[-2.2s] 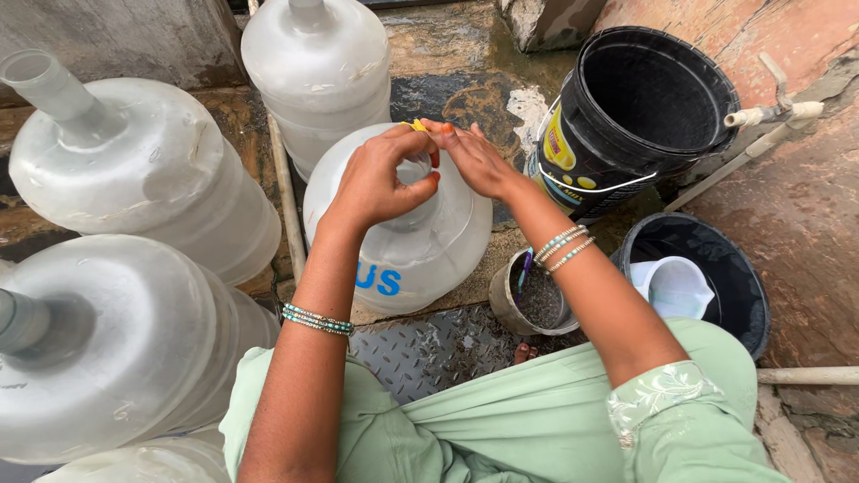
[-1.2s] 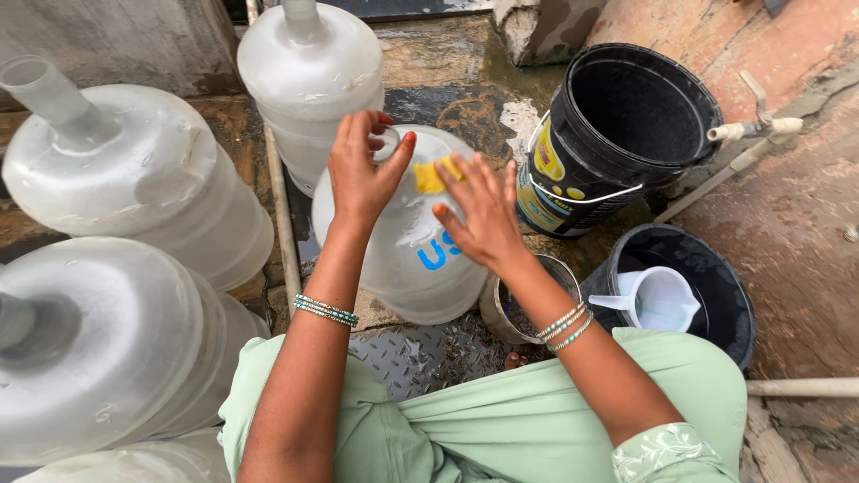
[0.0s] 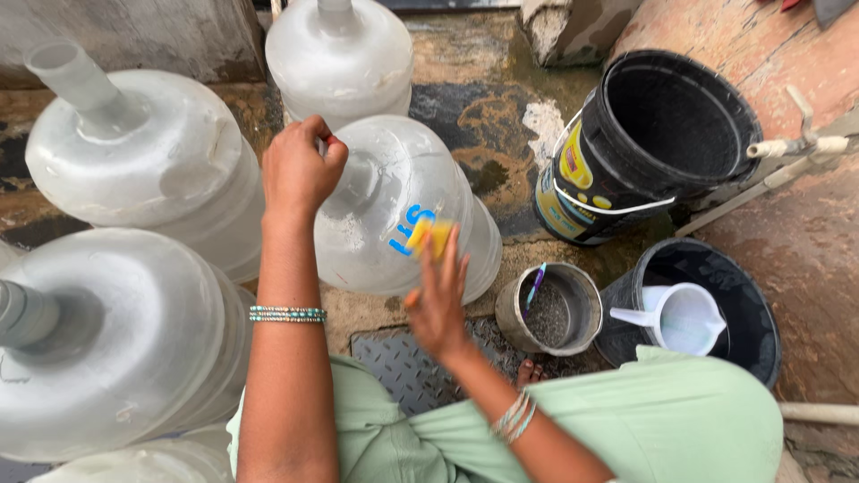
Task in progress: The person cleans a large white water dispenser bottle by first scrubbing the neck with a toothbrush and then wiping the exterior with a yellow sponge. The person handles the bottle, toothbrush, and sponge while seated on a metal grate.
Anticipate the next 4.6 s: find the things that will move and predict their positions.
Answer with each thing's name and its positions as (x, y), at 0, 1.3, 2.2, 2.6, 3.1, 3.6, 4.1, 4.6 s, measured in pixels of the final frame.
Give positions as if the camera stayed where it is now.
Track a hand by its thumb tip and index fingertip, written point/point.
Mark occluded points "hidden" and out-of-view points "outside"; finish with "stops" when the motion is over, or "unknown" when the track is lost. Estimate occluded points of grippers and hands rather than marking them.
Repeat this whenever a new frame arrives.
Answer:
large translucent water bottle with blue US lettering: (396, 211) (394, 225) (350, 214) (349, 218) (353, 209) (358, 206) (363, 214) (368, 210)
yellow sponge: (431, 237) (451, 209) (469, 226) (406, 189) (473, 231) (467, 233) (485, 251) (444, 218)
left hand: (332, 144)/(325, 142) (301, 171)/(303, 163) (253, 166)/(243, 168) (262, 172)/(250, 171) (255, 167)/(242, 165) (265, 158)/(251, 157) stops
right hand: (413, 290)/(433, 231) (460, 253)/(454, 209) (470, 226)/(473, 220) (435, 229)/(418, 200) (507, 231)/(476, 231) (466, 237)/(469, 226) (516, 243)/(477, 247) (442, 249)/(450, 211)

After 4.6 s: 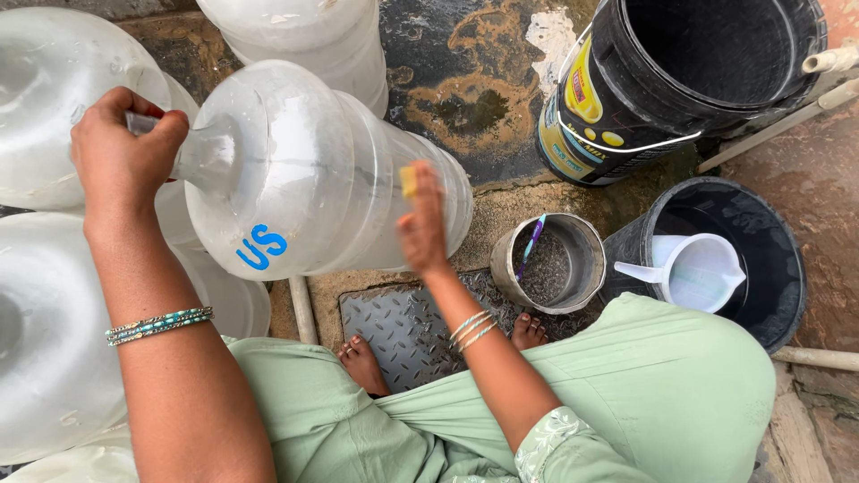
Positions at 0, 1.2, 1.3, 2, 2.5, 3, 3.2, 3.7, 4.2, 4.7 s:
large translucent water bottle with blue US lettering: (318, 177) (327, 184) (322, 183) (328, 196) (331, 198) (337, 191) (326, 192) (312, 190) stops
yellow sponge: (411, 181) (486, 200) (469, 182) (336, 97) (325, 82) (335, 170) (344, 139) (366, 147) (351, 191) (391, 164)
left hand: (174, 123)/(157, 128) (196, 112)/(150, 119) (205, 121)/(157, 119) (216, 121)/(177, 117) (266, 105)/(227, 97) (252, 108)/(221, 98) (218, 111)/(189, 101) (178, 137)/(158, 127) (184, 142)/(147, 142) (184, 145)/(150, 139)
right hand: (409, 219)/(419, 171) (509, 190)/(478, 194) (480, 175)/(470, 169) (375, 92)/(341, 75) (304, 106)/(316, 59) (300, 266)/(308, 171) (355, 188)/(348, 115) (380, 181)/(376, 131) (333, 265)/(350, 192) (380, 212)/(389, 159)

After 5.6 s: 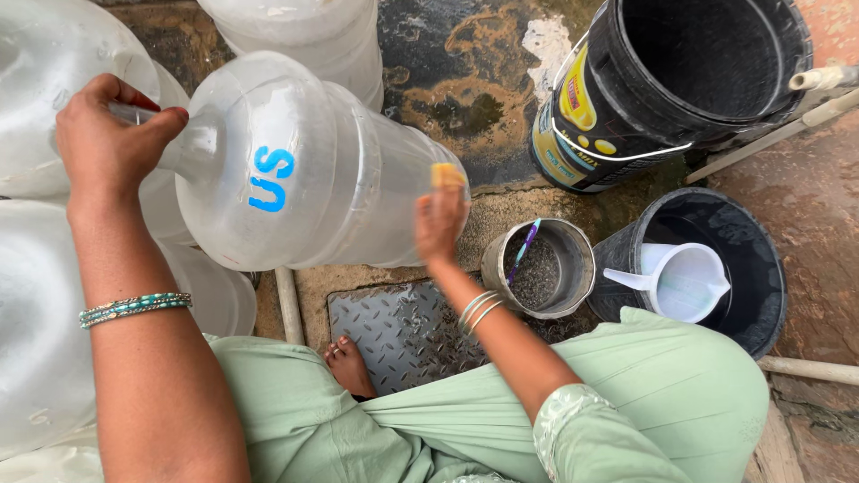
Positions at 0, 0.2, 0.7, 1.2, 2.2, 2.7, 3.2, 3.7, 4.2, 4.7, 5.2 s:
large translucent water bottle with blue US lettering: (309, 169) (312, 170) (310, 175) (314, 172) (321, 173) (322, 169) (325, 164) (329, 164) (339, 169) (341, 172) (316, 175)
yellow sponge: (447, 177) (447, 175) (447, 170) (474, 172) (446, 151) (392, 153) (355, 191) (354, 139) (359, 83) (278, 193) (382, 134)
left hand: (176, 124)/(145, 119) (179, 125)/(145, 120) (171, 118)/(132, 128) (180, 124)/(131, 124) (209, 126)/(174, 115) (207, 125)/(171, 107) (214, 105)/(182, 96) (235, 93)/(204, 83) (321, 127)/(297, 104) (244, 75)/(242, 76) (235, 102)/(203, 95)
right hand: (422, 194)/(442, 164) (510, 198)/(467, 200) (431, 175)/(449, 158) (470, 179)/(472, 175) (457, 162)/(449, 142) (378, 208)/(389, 143) (329, 271)/(352, 198) (317, 226)/(329, 129) (315, 191)/(338, 90) (251, 300)/(246, 204) (387, 211)/(391, 129)

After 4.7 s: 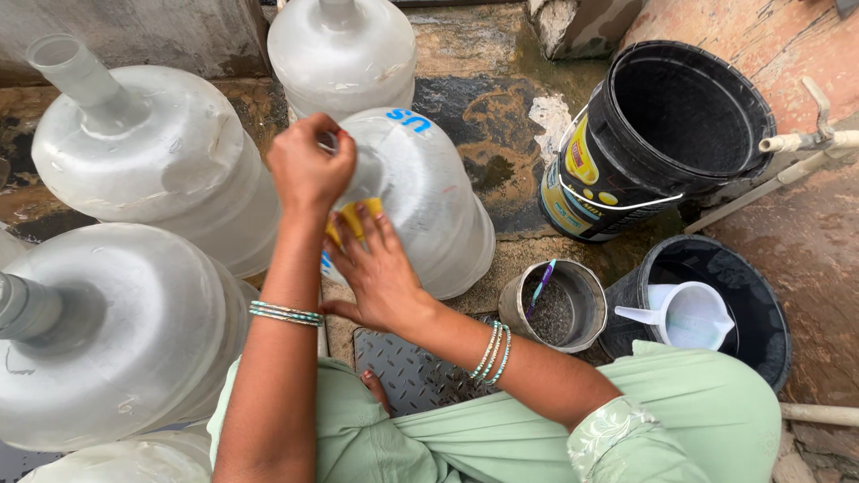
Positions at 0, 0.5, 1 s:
large translucent water bottle with blue US lettering: (403, 204) (381, 207) (370, 210)
yellow sponge: (352, 220) (440, 173) (438, 182)
left hand: (341, 132)/(337, 133) (329, 151)/(304, 147) (312, 163)/(294, 153)
right hand: (324, 306)/(328, 228) (443, 230)/(444, 171) (438, 224)/(446, 175)

